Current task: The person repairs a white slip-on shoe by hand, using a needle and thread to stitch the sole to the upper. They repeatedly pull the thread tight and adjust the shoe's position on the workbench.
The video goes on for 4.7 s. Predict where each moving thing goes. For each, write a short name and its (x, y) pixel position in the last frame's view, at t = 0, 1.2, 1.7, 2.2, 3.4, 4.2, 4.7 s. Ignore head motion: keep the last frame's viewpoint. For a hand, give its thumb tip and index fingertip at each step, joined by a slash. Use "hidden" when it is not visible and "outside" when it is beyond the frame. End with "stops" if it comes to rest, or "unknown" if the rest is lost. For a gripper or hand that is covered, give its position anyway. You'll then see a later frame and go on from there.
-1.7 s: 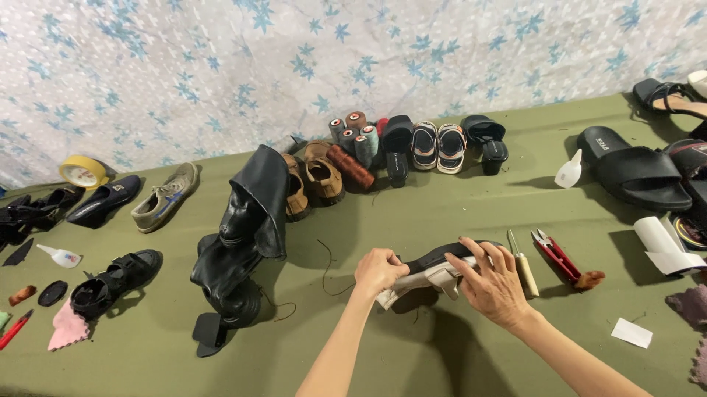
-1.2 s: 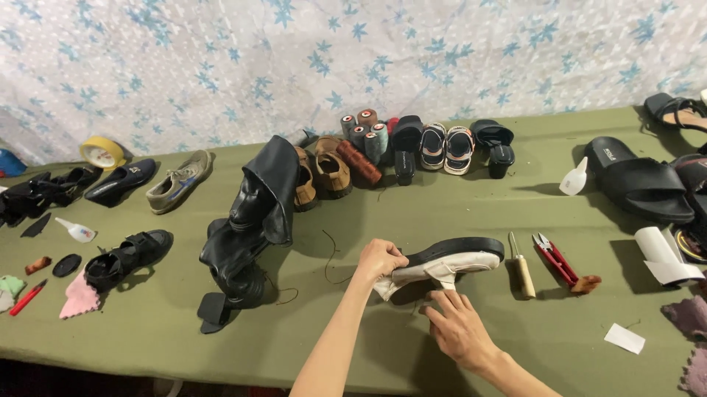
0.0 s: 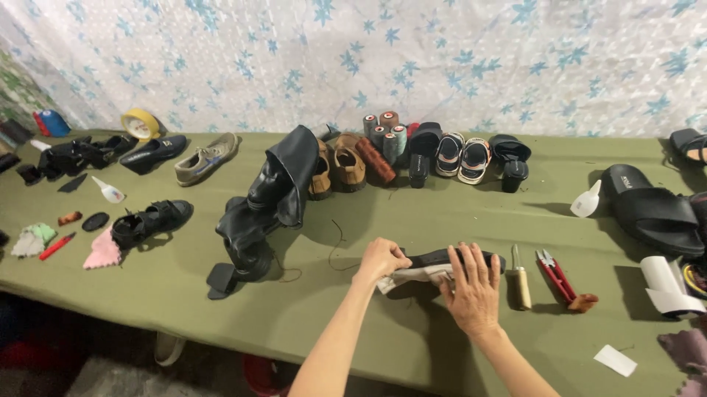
left hand: (410, 265)/(404, 265) (408, 262)/(405, 260) (409, 261)/(404, 258) (409, 259)/(401, 260) (325, 248)/(332, 226) (408, 261)/(405, 261) (406, 256)/(403, 260)
right hand: (442, 276)/(450, 249) (437, 265)/(452, 245) (429, 263)/(427, 245) (428, 274)/(412, 259) (425, 274)/(414, 260) (422, 276)/(415, 262) (424, 274)/(414, 255)

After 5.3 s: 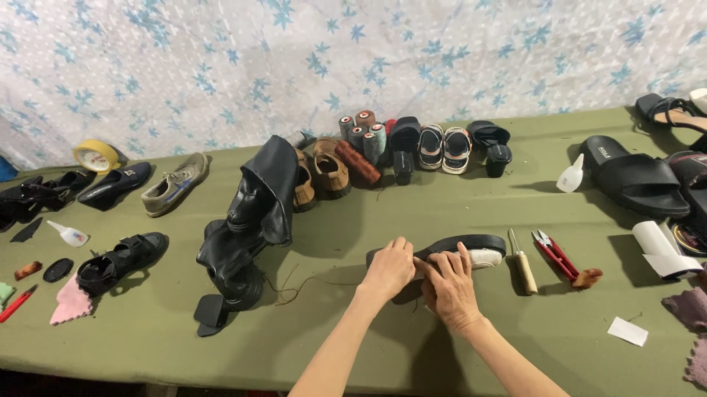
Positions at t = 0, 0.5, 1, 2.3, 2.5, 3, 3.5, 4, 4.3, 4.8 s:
white slip-on shoe with black sole: (436, 261) (438, 265) (438, 264) (439, 263) (439, 262) (440, 257) (438, 259) (439, 256) (440, 247) (432, 239)
wooden-handled stitching awl: (523, 265) (523, 265) (523, 265) (520, 259) (523, 257) (474, 299) (443, 282) (447, 286) (444, 293) (437, 271)
left hand: (408, 261)/(406, 256) (409, 260)/(407, 263) (408, 260)/(406, 262) (412, 259)/(407, 257) (412, 259)/(407, 257) (408, 253)/(407, 257) (403, 257)/(409, 259) (410, 285)/(407, 254) (393, 270)/(405, 245) (392, 245)/(402, 232)
right hand: (430, 274)/(417, 260) (430, 276)/(416, 258) (432, 275)/(416, 256) (513, 285)/(523, 273) (521, 284)/(530, 271) (488, 325)/(472, 285) (456, 306)/(445, 276) (458, 303)/(444, 274) (457, 312)/(442, 286) (448, 286)/(436, 265)

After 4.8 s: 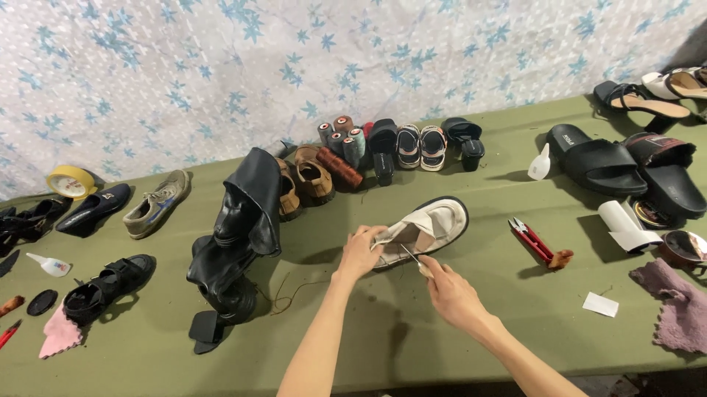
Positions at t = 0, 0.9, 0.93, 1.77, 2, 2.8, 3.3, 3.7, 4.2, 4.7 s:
wooden-handled stitching awl: (421, 266) (415, 244) (415, 244) (411, 242) (409, 241) (402, 233) (399, 230) (396, 228) (398, 236) (396, 235)
left hand: (378, 245)/(387, 231) (388, 243)/(384, 241) stops
right hand: (433, 279)/(421, 260) (425, 256)/(420, 251) (423, 255)/(420, 250) (418, 254)/(414, 250) (415, 254)/(414, 252) (409, 243)/(411, 249) (424, 257)/(414, 253) (411, 238)/(407, 249) (412, 248)/(407, 255) (417, 258)/(415, 255)

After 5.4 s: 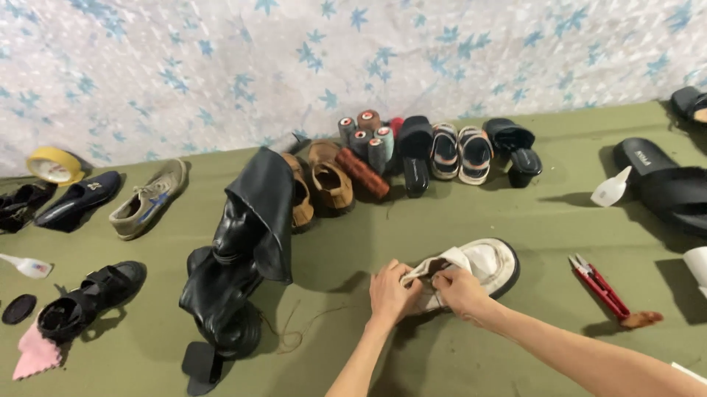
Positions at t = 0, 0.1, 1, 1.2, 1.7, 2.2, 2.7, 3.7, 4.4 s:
white slip-on shoe with black sole: (455, 276) (455, 277) (470, 311) (470, 312) (474, 318) (473, 315) (473, 314) (457, 313) (457, 312)
left hand: (413, 281)/(413, 282) (415, 280)/(412, 279) (436, 344)/(441, 335) (437, 347)/(441, 338) (440, 348)/(440, 341) (431, 325)/(431, 331) (429, 318)/(428, 323) (417, 297)/(412, 307) (418, 294)/(414, 300)
right hand: (439, 279)/(435, 293) (440, 281)/(437, 293) (464, 352)/(460, 337) (463, 352)/(458, 345) (464, 356)/(462, 350) (458, 354)/(464, 342) (454, 353)/(451, 349) (441, 341)/(451, 342) (448, 341)/(460, 353)

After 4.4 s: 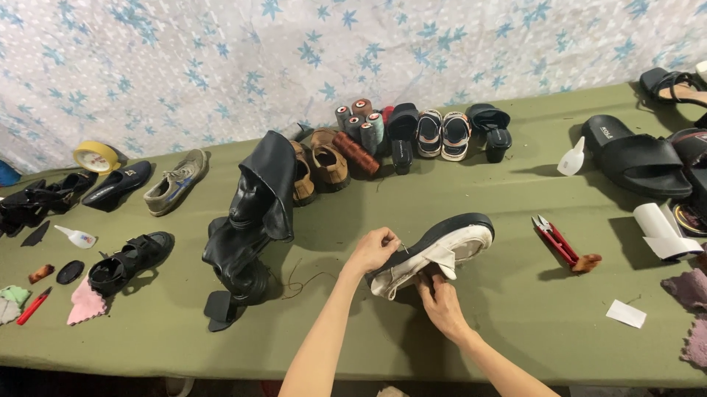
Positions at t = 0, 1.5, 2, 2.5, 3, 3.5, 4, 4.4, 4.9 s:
left hand: (397, 242)/(394, 247) (411, 233)/(400, 244) (410, 231)/(400, 244) (407, 223)/(387, 239) (373, 204)/(371, 224) (394, 234)/(392, 243) (422, 288)/(399, 247) (406, 263)/(396, 244) (404, 259)/(395, 242)
right hand: (424, 283)/(434, 292) (423, 285)/(434, 288) (426, 287)/(439, 288) (424, 285)/(434, 289) (423, 285)/(434, 290) (421, 285)/(434, 291) (431, 293)/(436, 290) (420, 281)/(424, 283) (420, 278)/(423, 284)

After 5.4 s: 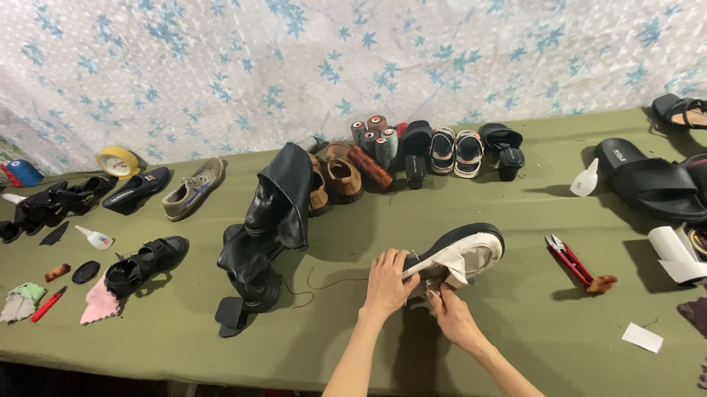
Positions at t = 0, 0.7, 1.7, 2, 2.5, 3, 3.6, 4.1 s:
left hand: (415, 273)/(407, 256) (415, 279)/(409, 258) (413, 261)/(414, 259) (414, 256)/(412, 261) (409, 256)/(410, 262) (409, 252)/(405, 261) (390, 243)/(387, 253) (393, 247)/(391, 257)

